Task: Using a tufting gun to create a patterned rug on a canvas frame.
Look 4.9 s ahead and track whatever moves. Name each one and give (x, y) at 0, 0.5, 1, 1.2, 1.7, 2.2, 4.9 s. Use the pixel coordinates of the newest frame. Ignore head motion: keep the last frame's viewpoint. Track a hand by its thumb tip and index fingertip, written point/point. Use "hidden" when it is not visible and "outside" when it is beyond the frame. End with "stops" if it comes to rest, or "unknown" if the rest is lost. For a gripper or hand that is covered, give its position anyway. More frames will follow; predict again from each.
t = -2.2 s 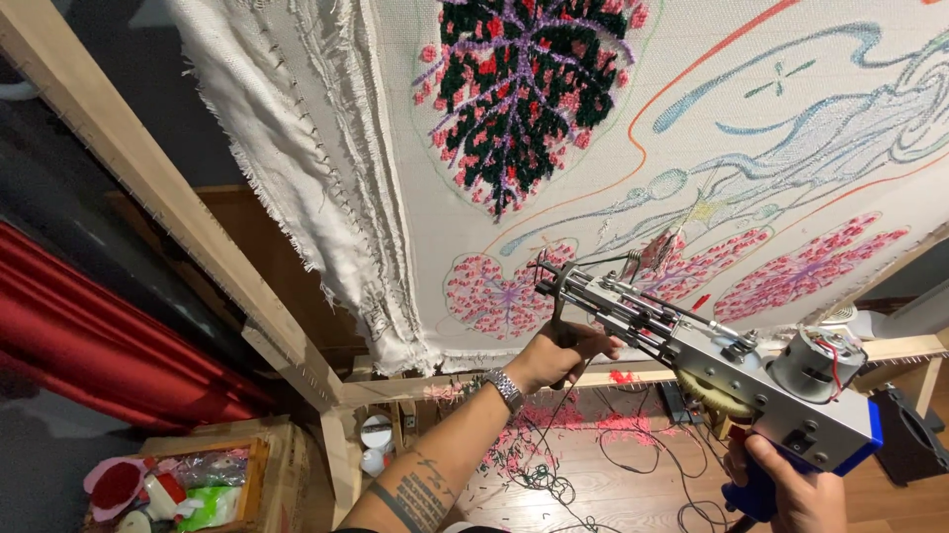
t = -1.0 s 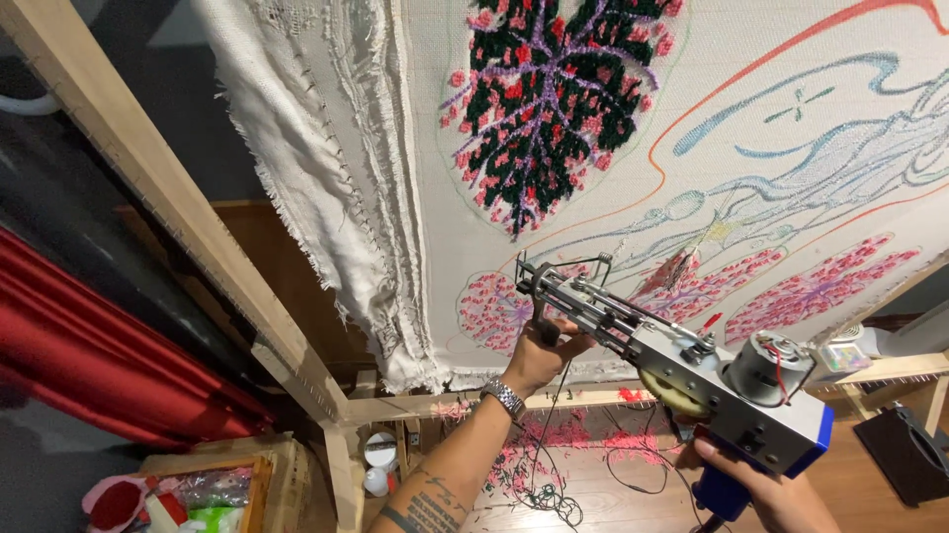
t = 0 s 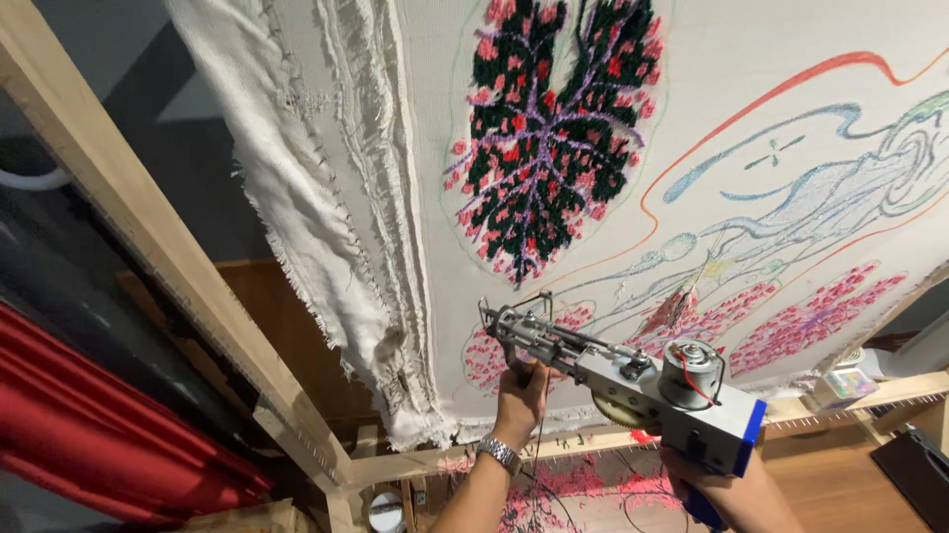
silver and blue tufting gun: (645, 397) (653, 388) (662, 397) (663, 398) (657, 405) (656, 414) (672, 405)
left hand: (544, 362)/(548, 379) (545, 367)/(562, 379) (553, 376)/(560, 389) (552, 378)/(557, 396) (551, 384)/(553, 404) (550, 397)/(553, 410) (578, 401)/(567, 411)
right hand: (668, 457)/(669, 430) (687, 445)/(691, 427) (689, 457)/(682, 438) (686, 460)/(684, 441) (685, 472)/(669, 456) (679, 474)/(681, 475) unknown

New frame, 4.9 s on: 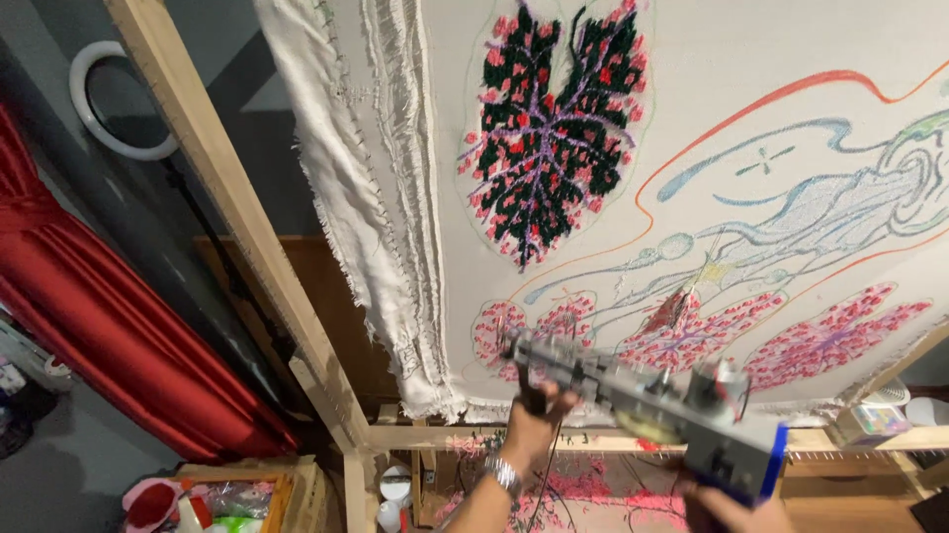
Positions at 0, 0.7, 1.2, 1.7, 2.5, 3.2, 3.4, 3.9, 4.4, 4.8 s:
silver and blue tufting gun: (663, 410) (674, 223) (665, 213) (657, 210) (606, 204) (618, 195) (624, 192) (640, 187) (692, 208) (668, 215)
left hand: (573, 397)/(562, 405) (572, 228)/(577, 222) (579, 223)/(581, 220) (577, 220)/(581, 214) (552, 184)/(560, 198) (549, 170)/(558, 183) (553, 165)/(564, 178) (554, 173)/(559, 180) (571, 203)/(587, 205) (568, 223)/(577, 229)

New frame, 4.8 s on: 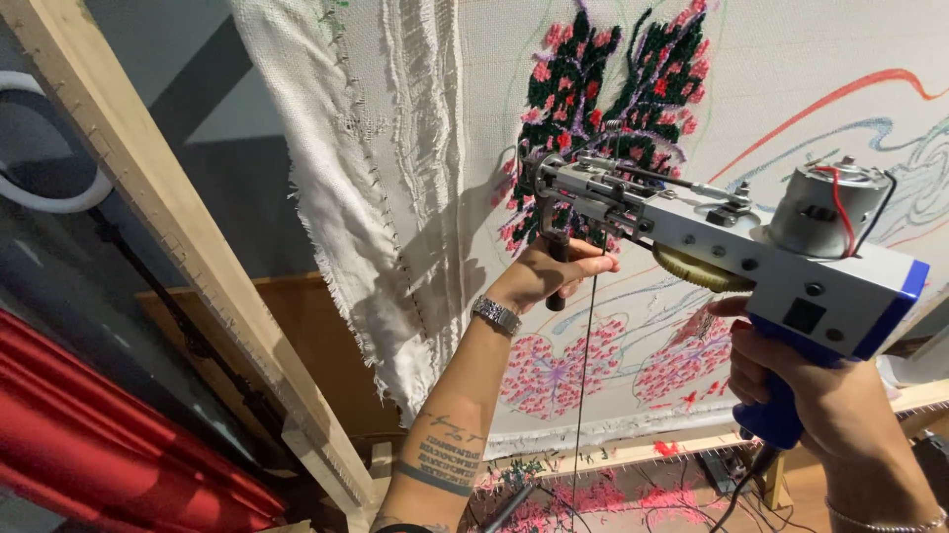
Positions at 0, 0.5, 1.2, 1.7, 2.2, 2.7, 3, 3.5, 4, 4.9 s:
silver and blue tufting gun: (734, 255) (699, 234) (660, 228) (682, 220) (756, 240) (745, 258) (723, 246) (664, 223) (663, 225) (740, 236)
left hand: (609, 264)/(614, 267) (599, 241)/(604, 235) (567, 213)/(574, 206) (586, 199)/(582, 210) (609, 238)/(620, 237) (605, 264)/(613, 261) (598, 258)/(606, 256) (571, 212)/(577, 220) (568, 202)/(569, 211) (605, 233)/(615, 233)
right hand: (739, 337)/(723, 314) (698, 315)/(688, 293) (660, 302)/(660, 299) (677, 290)/(673, 277) (754, 322)/(736, 293) (747, 340)/(733, 313) (730, 328)/(716, 302) (665, 297)/(661, 283) (662, 294)/(661, 289) (742, 314)/(727, 287)

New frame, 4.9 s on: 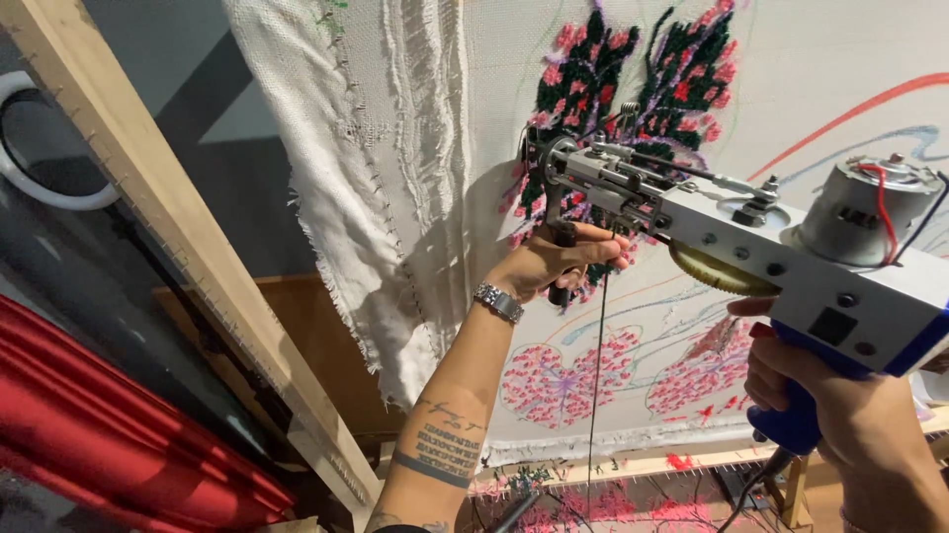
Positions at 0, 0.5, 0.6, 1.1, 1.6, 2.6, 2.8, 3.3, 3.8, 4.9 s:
silver and blue tufting gun: (756, 259) (743, 281) (736, 277) (691, 250) (661, 238) (735, 251) (781, 276) (848, 304) (824, 313) (801, 338)
left hand: (613, 250)/(623, 249) (607, 281)/(616, 276) (604, 280)/(612, 276) (592, 247)/(598, 240) (573, 224)/(582, 232) (603, 243)/(615, 239) (627, 257)/(638, 251) (537, 198)/(512, 158) (504, 161)/(497, 118) (538, 213)/(519, 159)
right hand: (755, 342)/(740, 312) (750, 363)/(737, 336) (742, 358)/(728, 332) (692, 332)/(686, 310) (650, 324)/(654, 314) (733, 337)/(720, 307) (776, 361)/(755, 323) (850, 401)/(812, 353) (832, 406)/(800, 355) (879, 448)/(856, 411)

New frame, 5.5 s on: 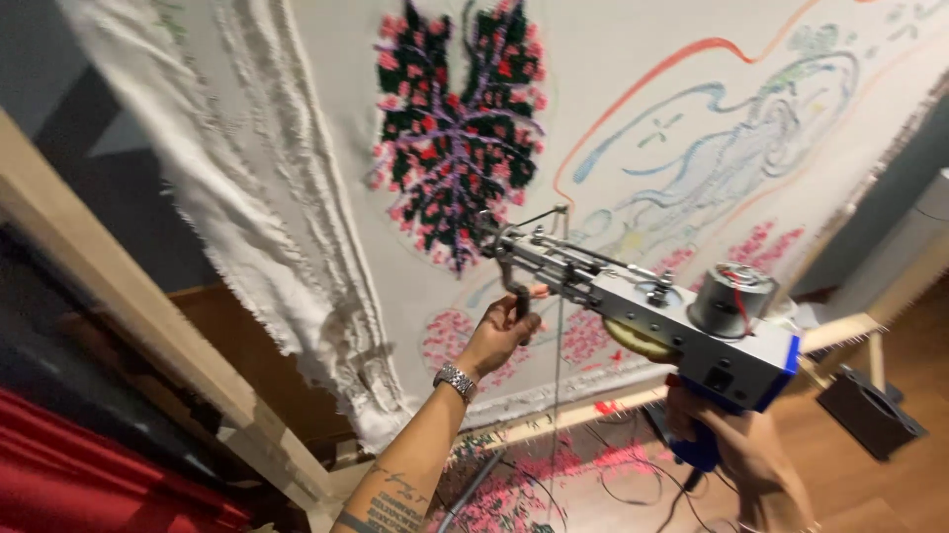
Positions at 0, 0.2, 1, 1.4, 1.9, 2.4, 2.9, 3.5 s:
silver and blue tufting gun: (660, 326) (667, 353) (694, 366) (679, 363) (663, 364) (669, 361) (688, 361) (648, 364)
left hand: (527, 309)/(532, 304) (565, 338)/(557, 334) (590, 362)/(591, 357) (567, 353)/(578, 367) (557, 355)/(569, 366) (560, 354)/(558, 350) (567, 353)/(532, 367) (542, 359)/(545, 357)
right hand: (689, 401)/(678, 388) (704, 432)/(688, 417) (739, 441)/(726, 433) (723, 431)/(714, 421) (706, 423)/(698, 404) (702, 422)/(694, 406) (713, 414)/(709, 413) (675, 421)/(669, 422)

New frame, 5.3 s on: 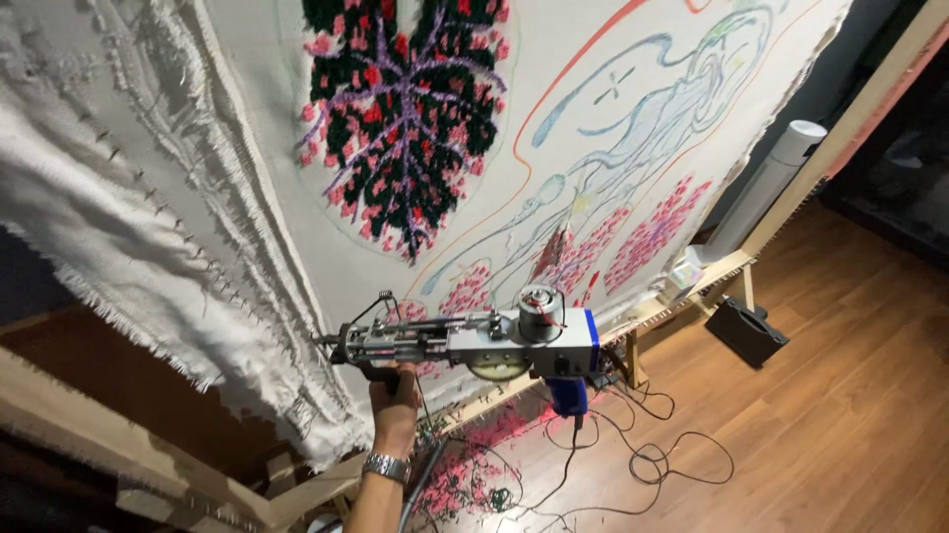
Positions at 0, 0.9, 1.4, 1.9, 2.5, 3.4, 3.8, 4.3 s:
silver and blue tufting gun: (497, 348) (504, 355) (511, 360) (514, 358) (511, 347) (556, 345) (594, 340) (595, 359)
left hand: (410, 363)/(409, 382) (413, 365)/(409, 388) (417, 373)/(411, 393) (419, 371)/(426, 383) (417, 368)/(425, 373) (460, 359)/(466, 373) (500, 377)/(492, 379) (515, 391)/(510, 387)

